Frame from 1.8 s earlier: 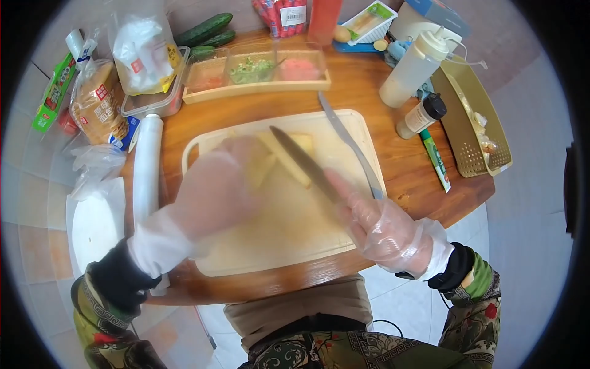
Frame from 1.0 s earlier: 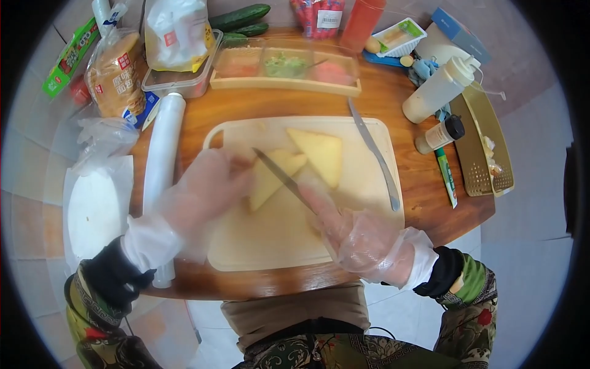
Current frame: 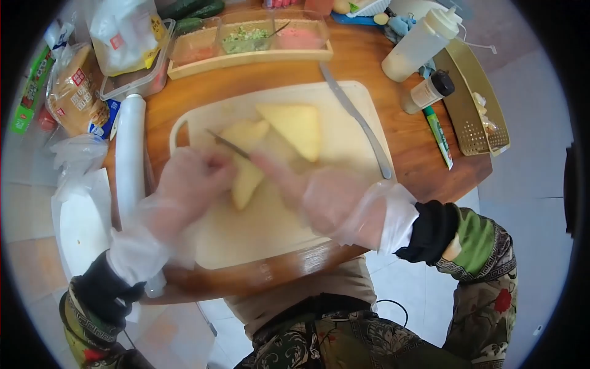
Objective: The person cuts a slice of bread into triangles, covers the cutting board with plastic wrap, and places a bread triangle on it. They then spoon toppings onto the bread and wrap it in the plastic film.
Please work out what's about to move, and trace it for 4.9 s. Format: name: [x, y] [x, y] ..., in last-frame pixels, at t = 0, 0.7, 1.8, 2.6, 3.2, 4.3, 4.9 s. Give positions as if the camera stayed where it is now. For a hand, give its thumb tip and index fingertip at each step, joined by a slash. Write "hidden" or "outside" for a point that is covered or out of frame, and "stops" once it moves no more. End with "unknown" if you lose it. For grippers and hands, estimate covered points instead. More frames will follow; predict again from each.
kitchen knife with white handle: [242, 152] [318, 129] [323, 139] [319, 139] [313, 135] [362, 95] [364, 88]
bread half cut into two triangles: [243, 161] [252, 169] [246, 181] stops
bread half cut into two triangles: [295, 127] [295, 127] [316, 130] [317, 130] [316, 130] [320, 120] [320, 120]
left hand: [229, 170]/[220, 173] [259, 158]/[247, 134] [293, 125]/[274, 139] [294, 128]/[273, 133] [292, 126]/[275, 123] [203, 99]/[202, 85] [220, 104]/[217, 99]
right hand: [313, 208]/[270, 151] [373, 180]/[355, 131] [364, 192]/[352, 137] [357, 195]/[350, 136] [362, 195]/[340, 135] [387, 128]/[388, 90] [400, 125]/[388, 92]

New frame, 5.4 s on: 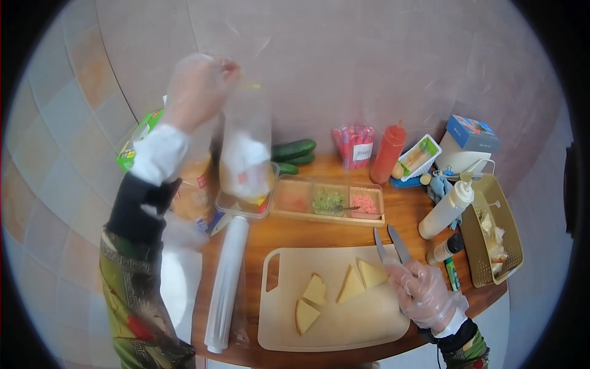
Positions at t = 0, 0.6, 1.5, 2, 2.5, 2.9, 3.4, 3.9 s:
bread half cut into two triangles: [311, 304] [311, 304] [317, 298] [314, 292] [314, 292] [314, 292] [221, 285] [171, 293]
left hand: [231, 71]/[230, 69] [288, 192]/[283, 174] [319, 325]/[299, 274] [322, 311]/[305, 277] [314, 298]/[312, 283] [315, 303]/[307, 282] [214, 295]/[220, 263] [167, 298]/[166, 277]
right hand: [400, 284]/[391, 270] [410, 284]/[405, 274] [343, 300]/[341, 284] [328, 294]/[329, 293] [324, 299]/[320, 284] [313, 293]/[315, 289] [224, 292]/[223, 282] [174, 296]/[172, 292]

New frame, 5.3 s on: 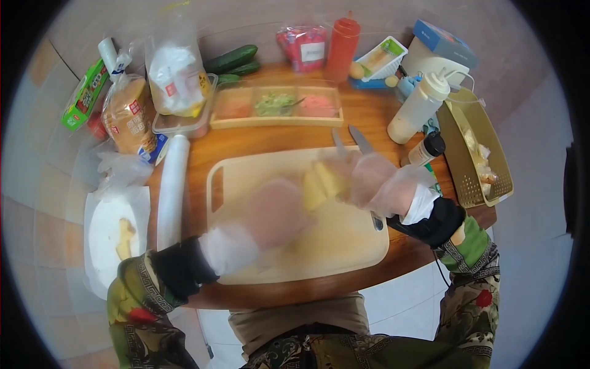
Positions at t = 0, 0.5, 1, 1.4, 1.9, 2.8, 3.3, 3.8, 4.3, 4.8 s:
bread half cut into two triangles: [323, 184] [317, 184] [278, 187] [108, 224] [109, 246] [137, 215] stops
left hand: [312, 219]/[292, 189] [308, 203]/[292, 185] [264, 207]/[261, 191] [97, 236]/[102, 223] [98, 259]/[99, 255] [199, 205]/[197, 200] [277, 148]/[275, 138] [279, 134]/[254, 104] [236, 131]/[257, 113] [299, 179]/[302, 178]
right hand: [344, 196]/[328, 162] [338, 197]/[329, 172] [296, 188]/[294, 168] [105, 232]/[108, 213] [107, 241]/[102, 238] [216, 207]/[221, 204] [280, 160]/[277, 164] [249, 195]/[254, 202] [299, 118]/[263, 103] [333, 81]/[294, 63]

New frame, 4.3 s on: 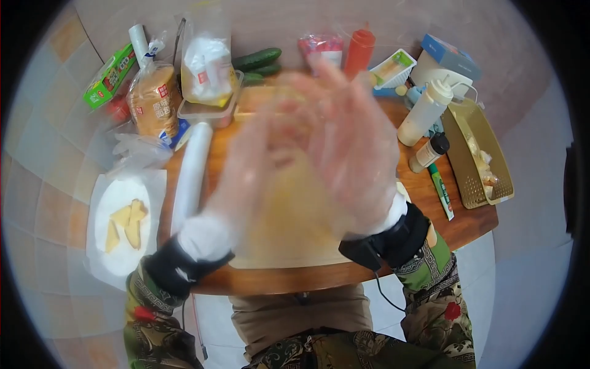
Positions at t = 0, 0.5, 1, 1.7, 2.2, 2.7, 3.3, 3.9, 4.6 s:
roll of plastic wrap: [189, 189] [189, 189] [189, 189] [189, 189] [189, 189] [189, 189] [189, 189] [162, 197] [164, 183]
left hand: [260, 113]/[280, 102] [329, 184]/[329, 184] [332, 167]/[321, 179] [189, 71]/[231, 53] [220, 58]/[266, 49] [292, 97]/[301, 52] [162, 185]/[153, 172] [171, 186]/[168, 189] [166, 191]/[167, 179]
right hand: [358, 92]/[303, 78] [385, 63]/[328, 50] [292, 75]/[283, 91] [271, 127]/[255, 151] [243, 185]/[260, 193] [234, 210]/[253, 215] [224, 191]/[233, 197] [201, 165]/[207, 170] [190, 117]/[207, 137]

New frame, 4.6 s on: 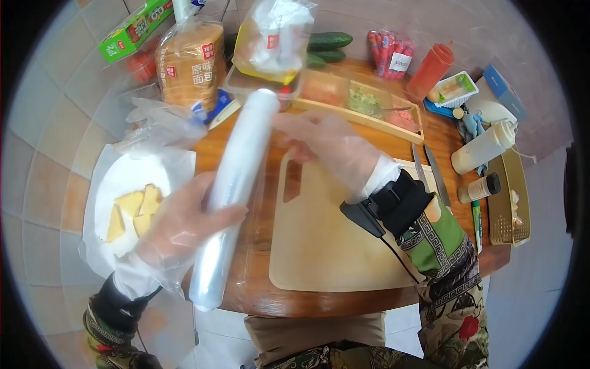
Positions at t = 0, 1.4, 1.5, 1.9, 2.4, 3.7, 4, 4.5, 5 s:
roll of plastic wrap: [231, 194] [232, 208] [229, 207] [232, 211] [230, 208] [211, 204] [214, 200] [218, 196] [216, 208]
left hand: [242, 209]/[233, 186] [243, 210]/[222, 197] [240, 210]/[218, 198] [241, 212]/[221, 195] [238, 209]/[218, 197] [231, 293]/[217, 255] [213, 280]/[208, 267] [210, 278]/[205, 273] [152, 269]/[152, 283]
right hand: [277, 116]/[285, 139] [288, 129]/[288, 138] [290, 130]/[290, 137] [296, 174]/[296, 166] [254, 298]/[251, 287] [249, 290]/[243, 284] [257, 230]/[250, 215] [267, 116]/[242, 102] [225, 91]/[226, 99]

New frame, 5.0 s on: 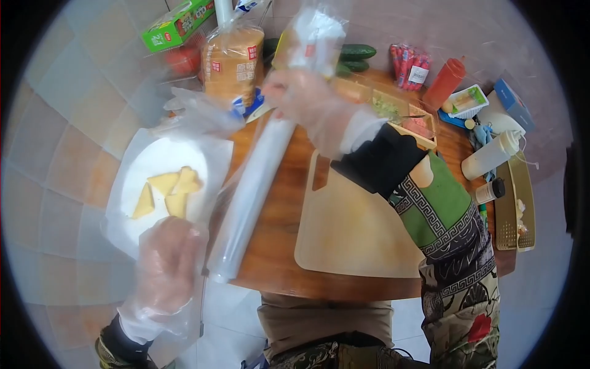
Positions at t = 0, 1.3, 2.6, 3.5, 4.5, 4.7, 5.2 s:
roll of plastic wrap: [250, 194] [258, 191] [295, 185] [295, 185] [292, 189] [294, 183] [302, 181]
left hand: [195, 234]/[192, 247] [126, 245]/[141, 247] [406, 266]/[397, 263] [411, 270]/[410, 258] [315, 152]/[290, 124] [315, 145]/[292, 115] [320, 138]/[310, 99]
right hand: [268, 92]/[268, 99] [262, 23]/[257, 26] [414, 134]/[412, 128] [405, 130]/[402, 127] [403, 129]/[401, 126] [405, 126]/[402, 123] [406, 124]/[405, 120]

